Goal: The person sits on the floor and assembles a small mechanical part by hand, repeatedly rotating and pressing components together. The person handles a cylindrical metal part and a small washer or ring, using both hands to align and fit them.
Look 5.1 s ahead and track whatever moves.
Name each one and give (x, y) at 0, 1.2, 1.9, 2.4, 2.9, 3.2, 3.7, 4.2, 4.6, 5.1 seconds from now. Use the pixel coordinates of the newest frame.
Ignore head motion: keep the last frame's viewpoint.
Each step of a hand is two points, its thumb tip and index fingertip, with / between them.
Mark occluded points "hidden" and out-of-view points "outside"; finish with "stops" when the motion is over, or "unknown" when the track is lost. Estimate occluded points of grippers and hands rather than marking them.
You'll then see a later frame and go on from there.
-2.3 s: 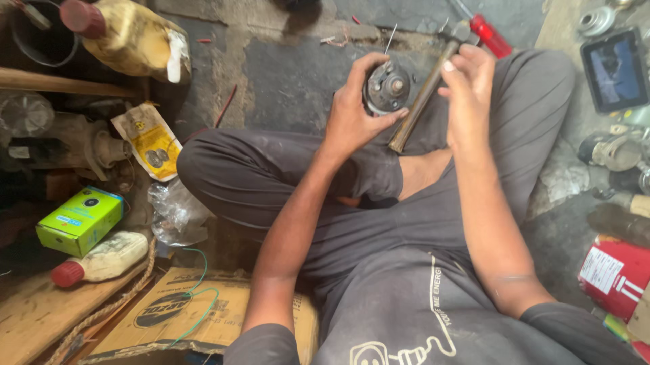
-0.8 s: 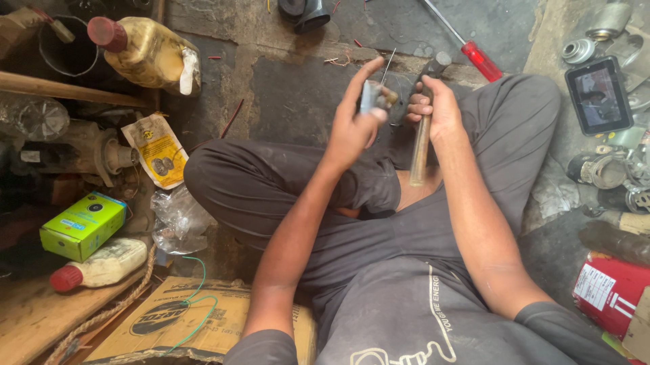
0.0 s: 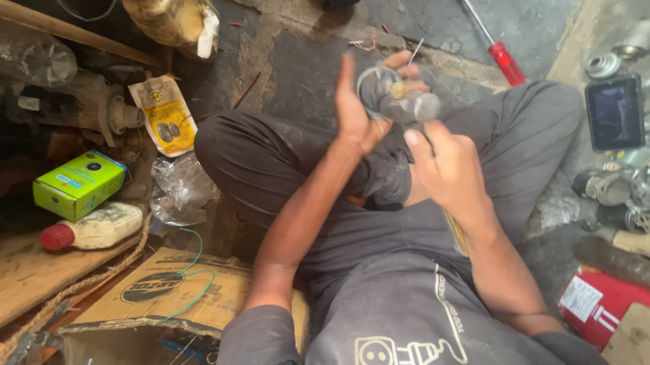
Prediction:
round metal horn body: (379, 91) (402, 95) (383, 101) (362, 80) (382, 70) (398, 74) (409, 96) (407, 91) (406, 98) (405, 102)
wooden-handled hammer: (435, 152) (454, 159) (428, 165) (441, 103) (422, 84) (425, 79) stops
left hand: (341, 55)/(407, 55) (354, 49)/(429, 52) (342, 55)/(410, 48) (358, 69)/(381, 38) (377, 41)/(388, 43) (399, 46)/(404, 49) (404, 67)/(413, 72) (397, 58)/(415, 70) (395, 64)/(412, 78) (399, 67)/(415, 82)
right hand: (412, 138)/(425, 146) (435, 148)/(445, 151) (412, 153)/(418, 142) (436, 78)/(437, 81) (424, 77)/(433, 57) (406, 91)/(407, 84) (419, 106)/(423, 94) (421, 105)/(426, 96) (418, 109)/(424, 99) (417, 109)/(423, 103)

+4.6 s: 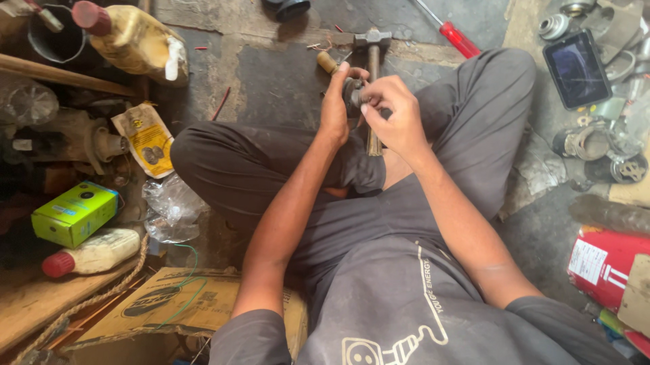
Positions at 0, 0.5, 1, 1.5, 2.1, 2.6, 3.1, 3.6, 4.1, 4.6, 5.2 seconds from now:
round metal horn body: (355, 94) (357, 99) (357, 100) (356, 102) (364, 109) (363, 109) (367, 107) (371, 106) (422, 94) (514, 123) (534, 141)
left hand: (342, 65)/(362, 76) (344, 67)/(365, 79) (345, 69)/(365, 81) (344, 70)/(365, 82) (380, 95)/(377, 99) (361, 76)/(373, 93) (363, 78)/(375, 94) (365, 76)/(378, 92) (426, 61)/(438, 77) (497, 85)/(527, 113) (528, 101)/(548, 135)
right hand: (367, 103)/(368, 93) (369, 103)/(373, 96) (370, 104)/(374, 104) (369, 108)/(371, 105) (370, 126)/(365, 135) (370, 122)/(374, 120) (372, 118)/(376, 117) (380, 119)/(383, 119) (432, 101)/(420, 122) (531, 136)/(544, 119) (541, 139)/(555, 143)

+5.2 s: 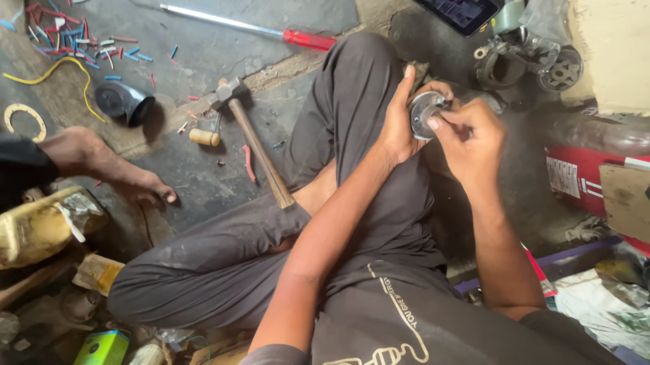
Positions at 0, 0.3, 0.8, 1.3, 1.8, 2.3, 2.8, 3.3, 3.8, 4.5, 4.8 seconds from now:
round metal horn body: (429, 115) (428, 112) (426, 112) (423, 115) (290, 167) (257, 128) (264, 131) (259, 135) (254, 137) stops
left hand: (407, 67)/(444, 95) (402, 66)/(445, 91) (397, 66)/(442, 86) (392, 69)/(441, 90) (257, 154)/(287, 136) (241, 141)/(224, 118) (258, 158)/(233, 129) (252, 163)/(218, 138) (268, 162)/(224, 136) (258, 166)/(219, 150) (262, 166)/(222, 148)
right hand: (429, 116)/(445, 114) (429, 116)/(444, 114) (434, 120)/(444, 110) (435, 114)/(444, 113) (301, 163)/(293, 146) (276, 110)/(252, 121) (278, 106)/(257, 127) (276, 106)/(257, 128) (271, 118)/(260, 120) (262, 136)/(252, 127) (264, 137)/(255, 128)

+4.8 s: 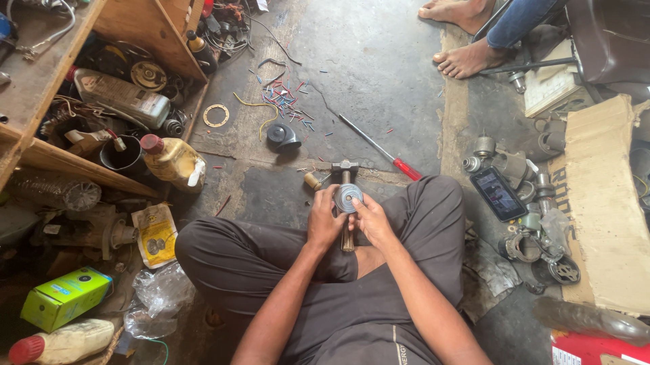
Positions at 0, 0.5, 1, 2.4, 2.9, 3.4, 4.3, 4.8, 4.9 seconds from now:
left hand: (346, 213)/(337, 185) (350, 216)/(341, 185) (349, 215)/(341, 186) (349, 211)/(331, 203) (349, 212)/(330, 207) (348, 211)/(334, 209) (348, 210)/(349, 197) (345, 205)/(344, 199) (346, 206)/(344, 199)
right hand: (355, 201)/(349, 196) (352, 203)/(349, 194) (352, 207)/(347, 196) (354, 205)/(351, 198) (354, 207)/(351, 196) (364, 200)/(358, 197) (368, 211)/(369, 201) (366, 216)/(367, 201) (367, 216)/(366, 201)

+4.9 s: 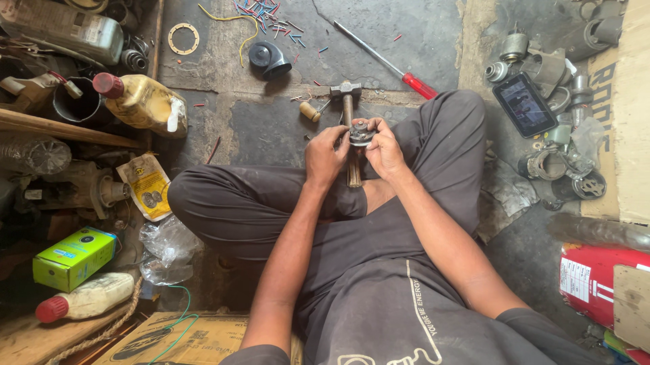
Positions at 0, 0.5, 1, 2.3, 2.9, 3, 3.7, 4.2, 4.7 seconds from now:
left hand: (348, 135)/(345, 128) (350, 139)/(347, 130) (351, 137)/(349, 128) (352, 144)/(356, 126) (355, 136)/(351, 133) (353, 135)/(349, 134) (342, 135)/(334, 130) (343, 125)/(334, 128) (335, 130)/(332, 127)
right hand: (373, 145)/(371, 127) (373, 145)/(371, 129) (373, 142)/(372, 129) (373, 145)/(371, 127) (368, 131)/(369, 120) (366, 132)/(366, 120) (358, 135)/(354, 123) (364, 128)/(355, 121) (354, 136)/(351, 123)

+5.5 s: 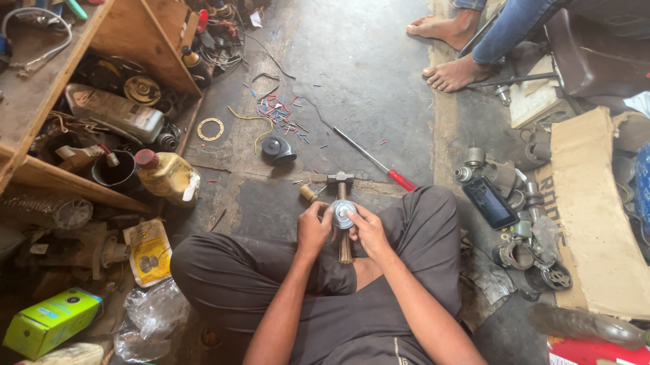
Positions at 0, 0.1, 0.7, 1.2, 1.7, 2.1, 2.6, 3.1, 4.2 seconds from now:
left hand: (330, 208)/(327, 207) (334, 211)/(329, 210) (331, 216)/(327, 213) (330, 216)/(323, 215) (332, 218)/(325, 216) (336, 219)/(328, 218) (341, 214)/(334, 213) (336, 217)/(334, 215) (336, 221)/(331, 224)

